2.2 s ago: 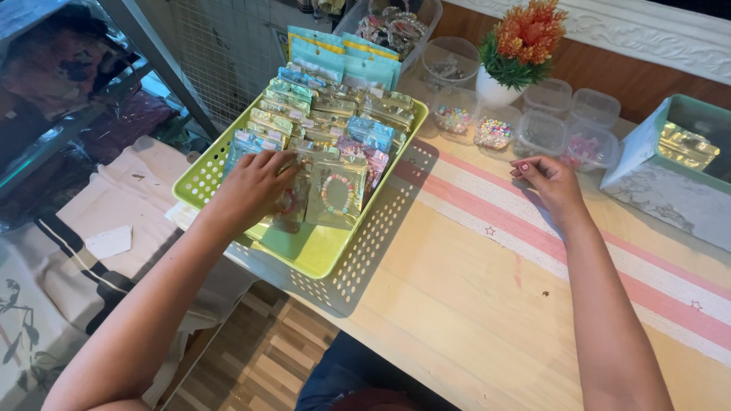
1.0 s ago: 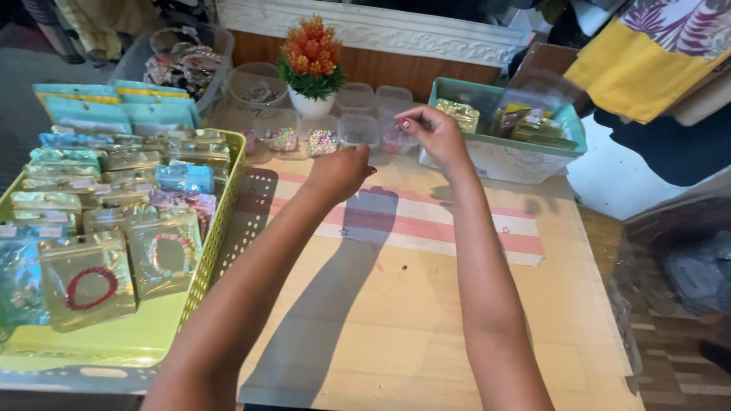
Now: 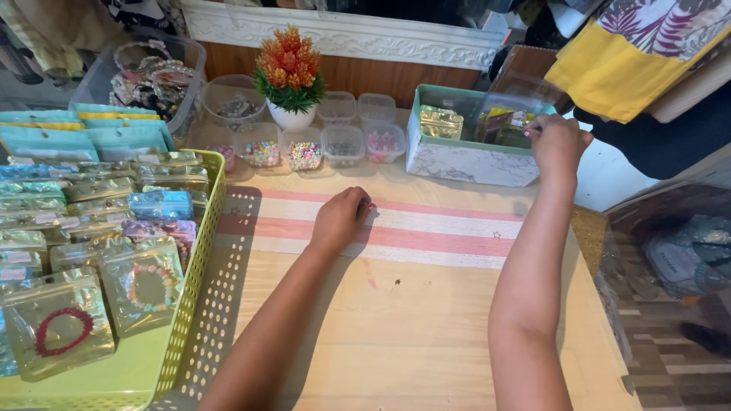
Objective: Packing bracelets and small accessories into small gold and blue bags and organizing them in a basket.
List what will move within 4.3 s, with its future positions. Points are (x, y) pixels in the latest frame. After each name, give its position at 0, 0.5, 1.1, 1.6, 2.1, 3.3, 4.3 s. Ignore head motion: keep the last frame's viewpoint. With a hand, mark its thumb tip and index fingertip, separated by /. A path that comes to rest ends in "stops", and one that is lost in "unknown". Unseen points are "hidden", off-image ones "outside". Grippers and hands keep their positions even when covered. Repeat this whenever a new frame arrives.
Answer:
gold zip pouch: (513, 134) (402, 166) (351, 224) (347, 225) (346, 218) (333, 185) (347, 208)
left hand: (369, 206)/(363, 200) (350, 181)/(363, 178) (314, 180)/(374, 187) (315, 175)/(367, 174) (306, 171)/(371, 181) (265, 183)/(319, 188) (316, 175)/(367, 186)
right hand: (528, 133)/(529, 131) (416, 135)/(415, 133) (338, 196)/(335, 184) (338, 207)/(331, 185) (347, 191)/(342, 183) (192, 119)/(172, 116) (274, 83)/(273, 86)

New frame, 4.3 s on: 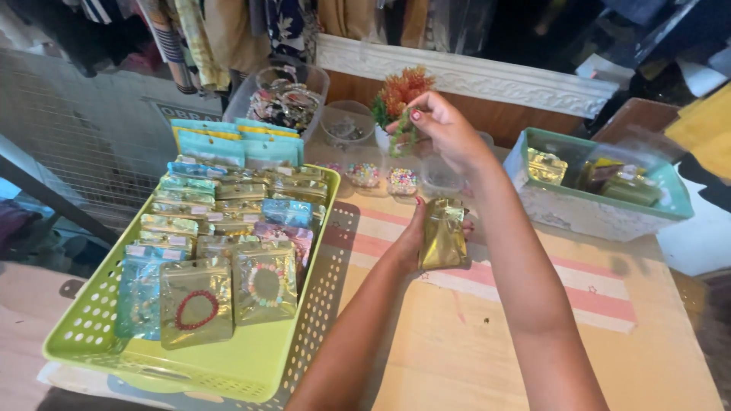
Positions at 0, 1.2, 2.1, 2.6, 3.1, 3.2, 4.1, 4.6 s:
gold zip pouch: (443, 234) (443, 241) (438, 228) (438, 222) (436, 219) (437, 220) (349, 205) (256, 288)
green bead bracelet: (402, 134) (440, 246) (431, 230) (431, 224) (431, 222) (432, 223) (345, 207) (256, 293)
left hand: (419, 197)/(465, 215) (410, 196)/(464, 215) (433, 206)/(433, 200) (423, 196)/(426, 194) (426, 199)/(424, 193) (429, 200)/(428, 196) (336, 179)/(319, 165) (246, 274)/(238, 262)
right hand: (413, 110)/(410, 113) (450, 225)/(451, 216) (445, 208)/(445, 196) (445, 203)/(447, 194) (447, 200)/(449, 194) (447, 199)/(448, 194) (432, 200)/(421, 205) (430, 202)/(420, 205)

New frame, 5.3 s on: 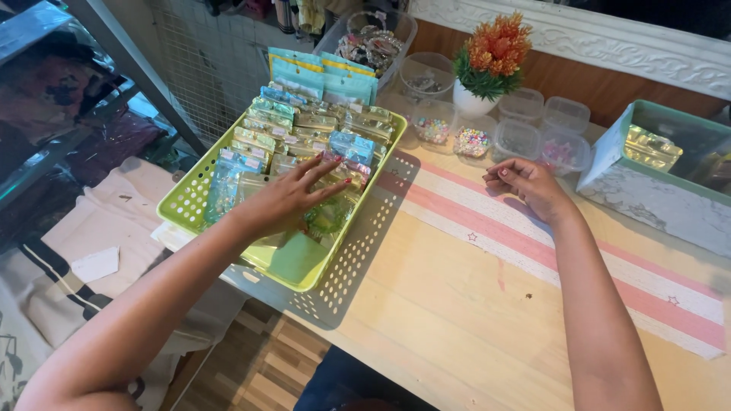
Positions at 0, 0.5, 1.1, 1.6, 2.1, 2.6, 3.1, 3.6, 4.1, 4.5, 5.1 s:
gold zip pouch with white sticker: hidden hidden outside outside outside (564, 214) (520, 221) (522, 223) (520, 216) (524, 210) (515, 213)
left hand: (308, 236)/(349, 178) (317, 244)/(355, 184) (508, 203)/(532, 165) (548, 239)/(561, 209) (546, 238)/(552, 214) (509, 158)/(572, 190) (512, 177)/(552, 201) (519, 188)/(548, 205) (512, 183)/(552, 194) (506, 161)/(560, 191) (510, 179)/(548, 194)
right hand: (501, 169)/(491, 171) (502, 171)/(493, 171) (564, 153)/(558, 146) outside outside (567, 175)/(561, 162) (545, 187)/(533, 174) (536, 199)/(538, 194) (536, 183)/(536, 176) (548, 174)/(548, 166) (549, 206)/(554, 178)

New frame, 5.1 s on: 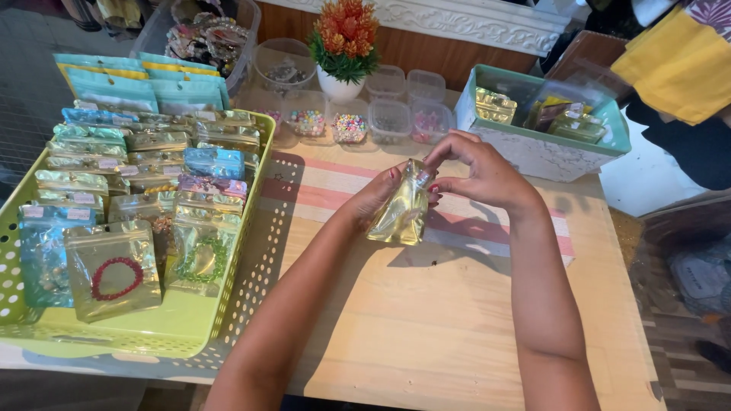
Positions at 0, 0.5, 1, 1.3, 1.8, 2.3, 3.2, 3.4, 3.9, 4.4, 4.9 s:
gold zip pouch with white sticker: (403, 205) (399, 212) (398, 209) (406, 204) (402, 202) (391, 186) (383, 201) (383, 201) (388, 200) (393, 191) (389, 196)
pale beaded bracelet: hidden hidden hidden hidden hidden hidden hidden hidden (227, 1) (374, 72) (411, 161)
left hand: (391, 169)/(429, 172) (389, 165)/(433, 180) (389, 164)/(428, 188) (395, 153)/(441, 183) (392, 154)/(434, 181) (333, 29)/(324, 39) (249, 39)/(246, 30) (245, 38)/(241, 26) outside (360, 52)/(381, 47) (405, 146)/(419, 145)
right hand: (432, 188)/(429, 159) (424, 193)/(424, 189) (436, 189)/(423, 181) (435, 176)/(432, 174) (428, 181)/(423, 171) (418, 175)/(417, 157) (405, 195)/(399, 180) (406, 196)/(399, 182) (407, 196)/(400, 181) (408, 193)/(394, 162) (408, 197)/(394, 154)

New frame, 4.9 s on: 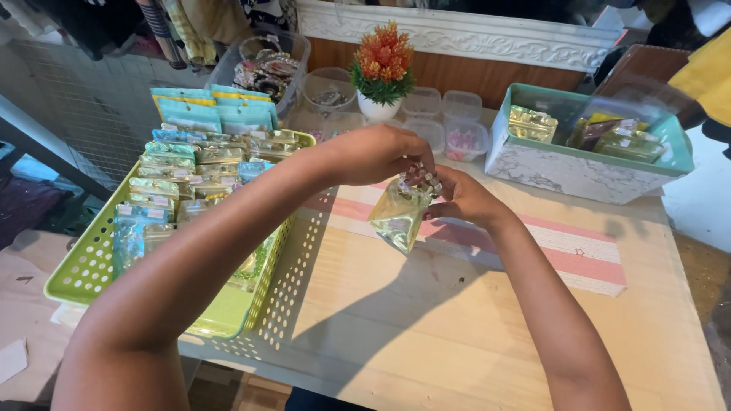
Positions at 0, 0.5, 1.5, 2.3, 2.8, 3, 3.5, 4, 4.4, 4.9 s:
gold zip pouch with white sticker: (400, 215) (402, 214) (409, 187) (442, 137) (441, 152) (431, 163) (427, 175) stops
pale beaded bracelet: (420, 182) (431, 181) (406, 185) (431, 144) (427, 149) (419, 160) (415, 173) (412, 177) stops
left hand: (414, 168)/(428, 167) (416, 185)/(419, 169) (407, 196)/(393, 170) (428, 125)/(411, 114) (434, 155)/(429, 146) (427, 169)/(419, 154) (426, 185)/(417, 168) (408, 173)/(412, 171) (424, 190)/(415, 172) (412, 181)/(415, 175)
right hand: (425, 217)/(411, 175) (427, 212)/(416, 174) (438, 201)/(425, 181) (457, 153)/(458, 133) (460, 168)/(456, 149) (449, 183)/(449, 155) (442, 188)/(436, 170) (441, 192)/(433, 182) (444, 199)/(435, 180) (449, 191)/(440, 175)

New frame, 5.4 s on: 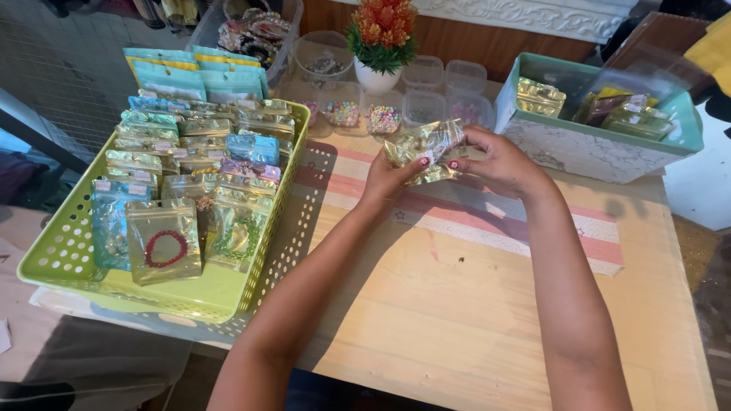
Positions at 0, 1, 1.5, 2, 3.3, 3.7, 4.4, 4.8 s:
gold zip pouch with white sticker: (425, 152) (447, 167) (446, 178) (441, 181) (423, 182) (422, 178) (210, 181) (118, 242)
pale beaded bracelet: (416, 153) (439, 174) (439, 187) (436, 192) (421, 196) (421, 191) (212, 191) (120, 255)
left hand: (424, 160)/(416, 142) (433, 177)/(435, 167) (443, 186)/(440, 168) (436, 175)/(432, 169) (419, 153)/(421, 153) (420, 150)/(417, 144) (201, 159)/(201, 143) (95, 218)/(105, 197)
right hand: (451, 166)/(443, 146) (458, 155)/(458, 151) (454, 172)/(451, 165) (451, 166)/(453, 156) (441, 161)/(444, 156) (439, 158)/(441, 153) (423, 156)/(415, 159) (417, 162)/(411, 163)

